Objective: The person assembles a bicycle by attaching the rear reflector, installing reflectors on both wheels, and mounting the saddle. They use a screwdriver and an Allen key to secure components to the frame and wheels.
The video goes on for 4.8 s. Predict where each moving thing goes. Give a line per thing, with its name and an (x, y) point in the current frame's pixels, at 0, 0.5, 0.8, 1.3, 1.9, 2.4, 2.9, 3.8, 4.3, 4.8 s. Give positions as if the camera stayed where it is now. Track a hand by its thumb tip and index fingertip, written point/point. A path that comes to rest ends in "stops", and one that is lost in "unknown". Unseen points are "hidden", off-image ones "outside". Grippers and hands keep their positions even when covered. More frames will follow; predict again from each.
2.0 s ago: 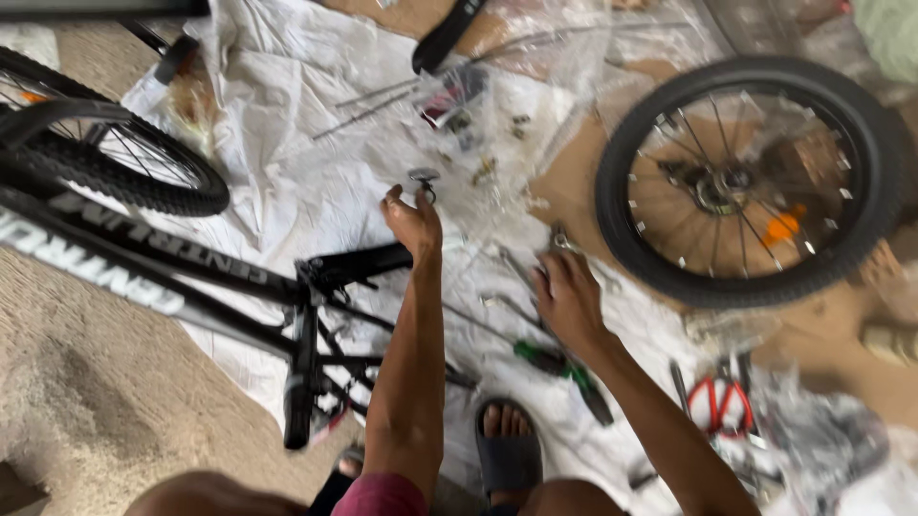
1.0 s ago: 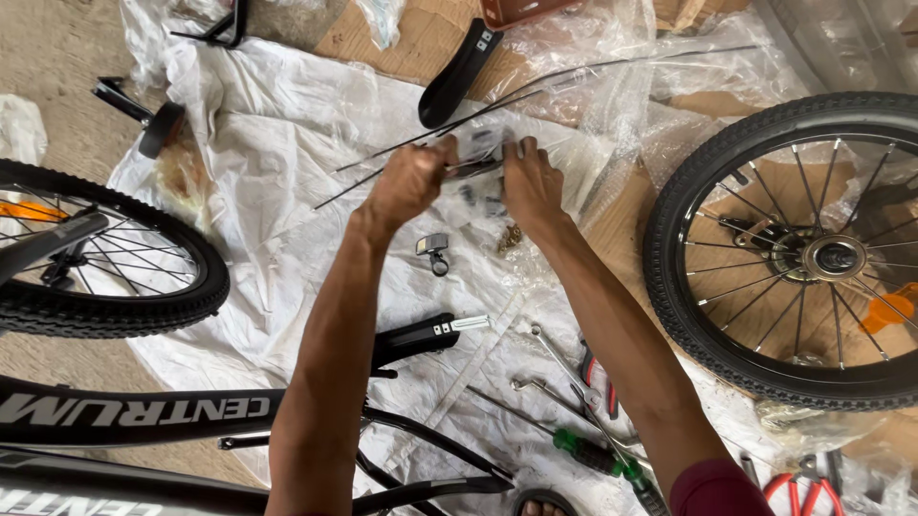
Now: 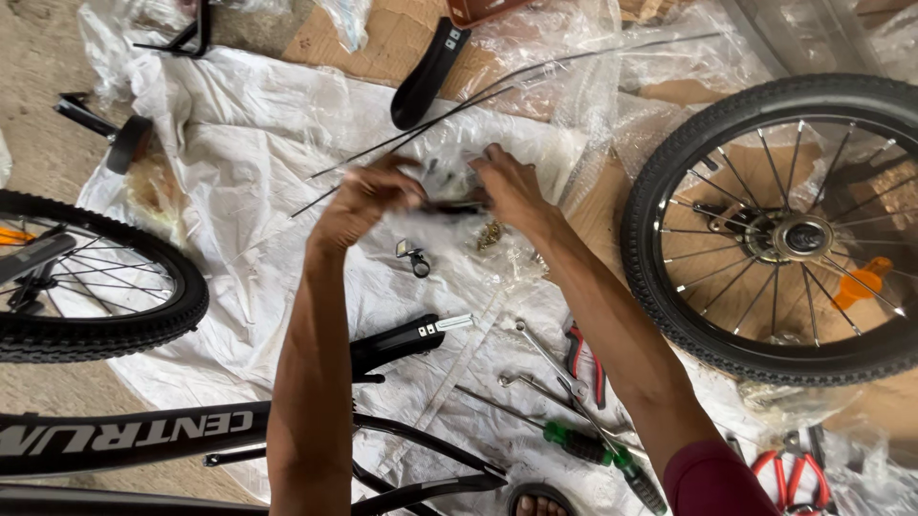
black Centrum card: (448, 208) (333, 114) (337, 132) stops
clear plastic bag of small parts: (462, 193) (448, 198) (435, 211) (463, 204) (473, 211) (451, 194) (450, 185) stops
white reflector with black clamp: (412, 257) (412, 257) (412, 257) hidden hidden hidden (404, 230) (476, 362) outside outside
left hand: (410, 203)/(414, 198) (294, 119)/(266, 117) (413, 199)/(424, 187) (399, 233)/(438, 185) (412, 210)/(437, 171) (400, 207)/(432, 175) (420, 229)/(405, 201) (447, 347)/(458, 306) outside/(480, 481) outside
right hand: (477, 186)/(461, 161) (460, 188)/(460, 177) (438, 193)/(438, 190) (493, 190)/(483, 180) (528, 246)/(504, 236) (499, 226)/(481, 215) (484, 293)/(472, 279) (484, 365)/(474, 340) outside outside

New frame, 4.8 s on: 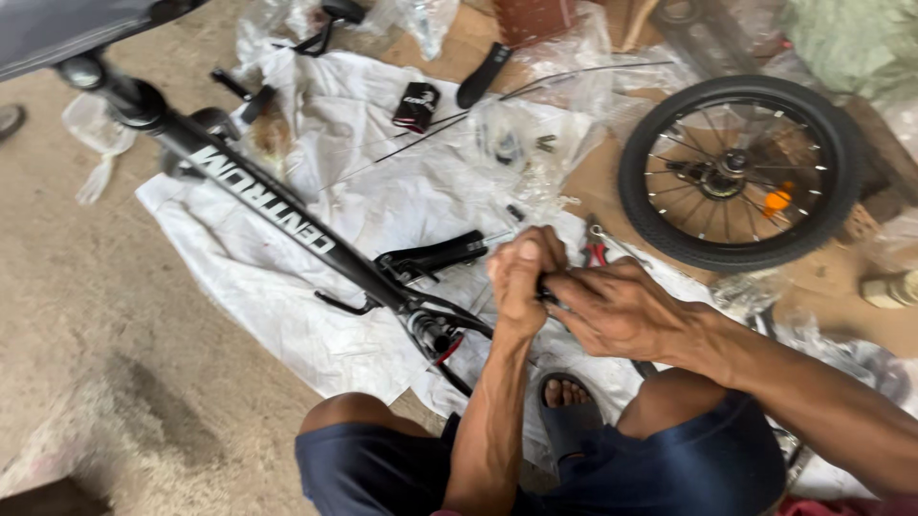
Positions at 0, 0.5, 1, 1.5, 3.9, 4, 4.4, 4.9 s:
white reflector with black clamp: (546, 287) (579, 261) (586, 268) (550, 228) (511, 185) stops
brown saddle in plastic wrap: (846, 370) (846, 370) (846, 370) (846, 370) (889, 367) (892, 360) outside (614, 148)
left hand: (531, 242)/(551, 271) (550, 220)/(572, 235) (551, 215)/(567, 241) (613, 281)/(609, 258) unknown
right hand: (559, 307)/(553, 283) (589, 271)/(584, 252) (578, 280)/(576, 257) (537, 228)/(542, 219) (860, 385)/(892, 390) (879, 373)/(912, 373) (880, 223)/(915, 219) (647, 169)/(644, 140)

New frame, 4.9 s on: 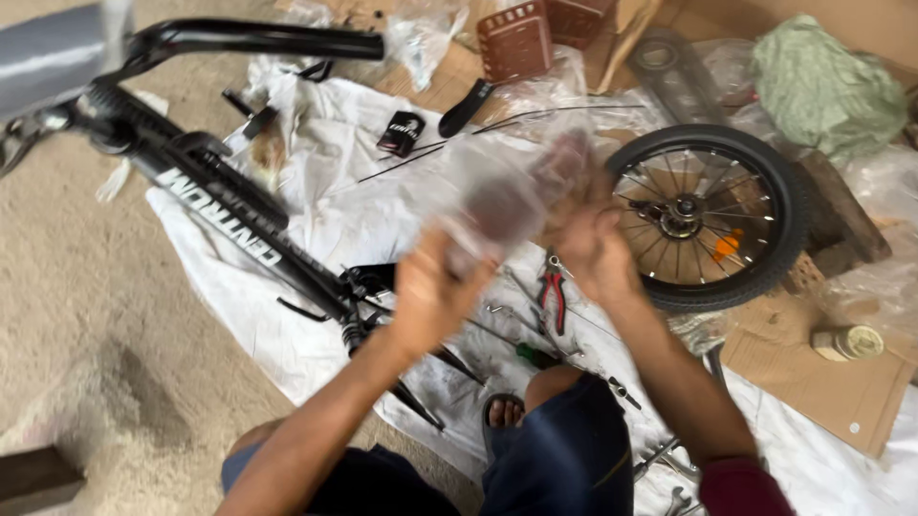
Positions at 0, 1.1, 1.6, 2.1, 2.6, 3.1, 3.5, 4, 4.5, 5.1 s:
brown saddle in plastic wrap: (509, 201) (346, 381) (374, 389) (394, 377) (381, 385) (401, 378) (367, 359) (364, 366) (348, 367) (368, 364)
silver wrench: (524, 300) (524, 300) (524, 300) (524, 300) (524, 300) (524, 300) (524, 300) (524, 300) (526, 302) (424, 293)
left hand: (494, 266)/(472, 234) (432, 453)/(416, 420) (448, 473)/(461, 452) (450, 491)/(461, 461) (442, 468)/(464, 437) (407, 364)/(400, 326) (407, 373)/(410, 338) (342, 368)/(348, 357) (167, 341)/(140, 318) (352, 348)/(333, 342)
right hand: (561, 218)/(563, 191) (405, 394)/(420, 330) (397, 417)/(417, 322) (418, 400)/(451, 303) (386, 341)/(411, 276) (390, 350)/(410, 300) (400, 416)/(398, 379) (425, 459)/(421, 434) (559, 322)/(554, 314) (446, 305)/(434, 295)

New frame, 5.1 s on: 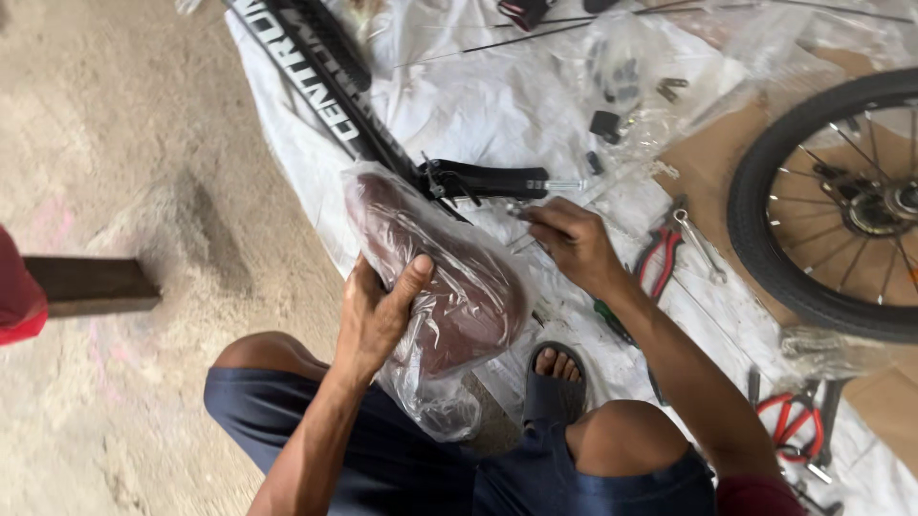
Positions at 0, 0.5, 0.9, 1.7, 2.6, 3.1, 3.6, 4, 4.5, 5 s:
brown saddle in plastic wrap: (438, 280) (419, 272) (169, 80) outside outside outside outside outside outside outside
black Centrum bicycle frame: (351, 129) (351, 129) (326, 179) (260, 142) (270, 150) (264, 163) (259, 175) (250, 150) (250, 148) (262, 155)
silver wrench: (516, 211) (437, 187) (361, 165) (378, 98) (541, 224) (592, 264) hidden hidden hidden hidden
silver combination wrench: (700, 245) (700, 245) (700, 245) (700, 245) (700, 245) (700, 245) (696, 224) (189, 47) (204, 100) (218, 150)
left hand: (428, 265)/(405, 243) (381, 239)/(356, 219) outside outside outside unknown
right hand: (537, 230)/(527, 215) (460, 269)/(451, 252) (373, 204)/(360, 173) (354, 140)/(355, 120) (115, 90)/(123, 59) (583, 277)/(586, 246) (665, 234)/(687, 226) (265, 105)/(232, 55) (218, 54)/(184, 17) (134, 91)/(150, 82)

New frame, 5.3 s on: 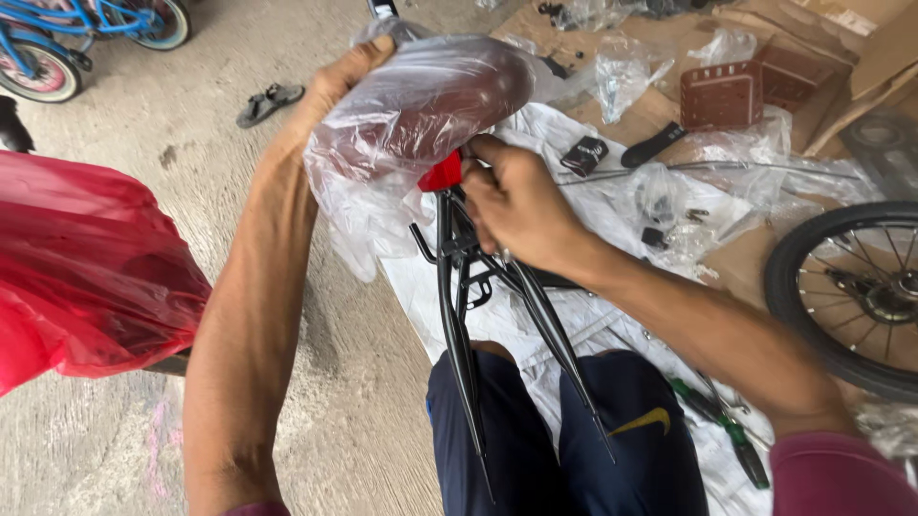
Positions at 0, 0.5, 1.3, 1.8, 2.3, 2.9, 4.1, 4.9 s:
brown saddle in plastic wrap: (423, 107) (422, 108) (402, 109) (406, 113) (421, 105) (437, 99) (440, 95) (450, 92)
silver combination wrench: (495, 229) hidden hidden (508, 213) (501, 187) (491, 156) hidden (525, 209)
left hand: (380, 47)/(408, 61) (384, 54)/(416, 70) (369, 48)/(405, 69) (359, 50)/(393, 70) (395, 172)/(386, 39) (367, 171)/(421, 47) (365, 166)/(422, 46) (363, 166)/(430, 44)
right hand: (469, 178)/(460, 170) (484, 149)/(467, 125) (470, 145)/(452, 120) (479, 164)/(462, 156) (465, 161)/(456, 133) (493, 174)/(476, 137) (474, 150)/(464, 120) (501, 162)/(490, 153)

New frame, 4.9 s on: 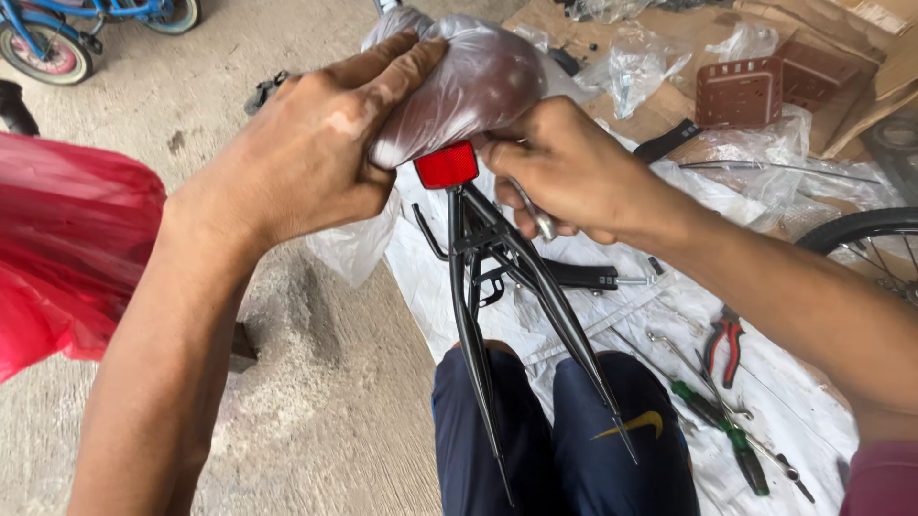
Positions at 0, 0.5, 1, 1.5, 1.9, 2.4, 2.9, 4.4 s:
silver combination wrench: (532, 209) (526, 175) (519, 140) (499, 148) (484, 153) (491, 149) (514, 189) (514, 208)
left hand: (364, 162)/(437, 35) (366, 159)/(436, 28) (367, 158)/(439, 33) (366, 155)/(438, 29) (367, 159)/(436, 32) (366, 160)/(438, 34) (358, 153)/(436, 28) (356, 145)/(429, 34)
right hand: (508, 159)/(497, 150) (486, 143)/(477, 112) (514, 171)/(510, 145) (491, 146)/(487, 127) (506, 179)/(492, 149) (507, 164)/(496, 123) (510, 178)/(494, 161) (499, 165)/(488, 172)

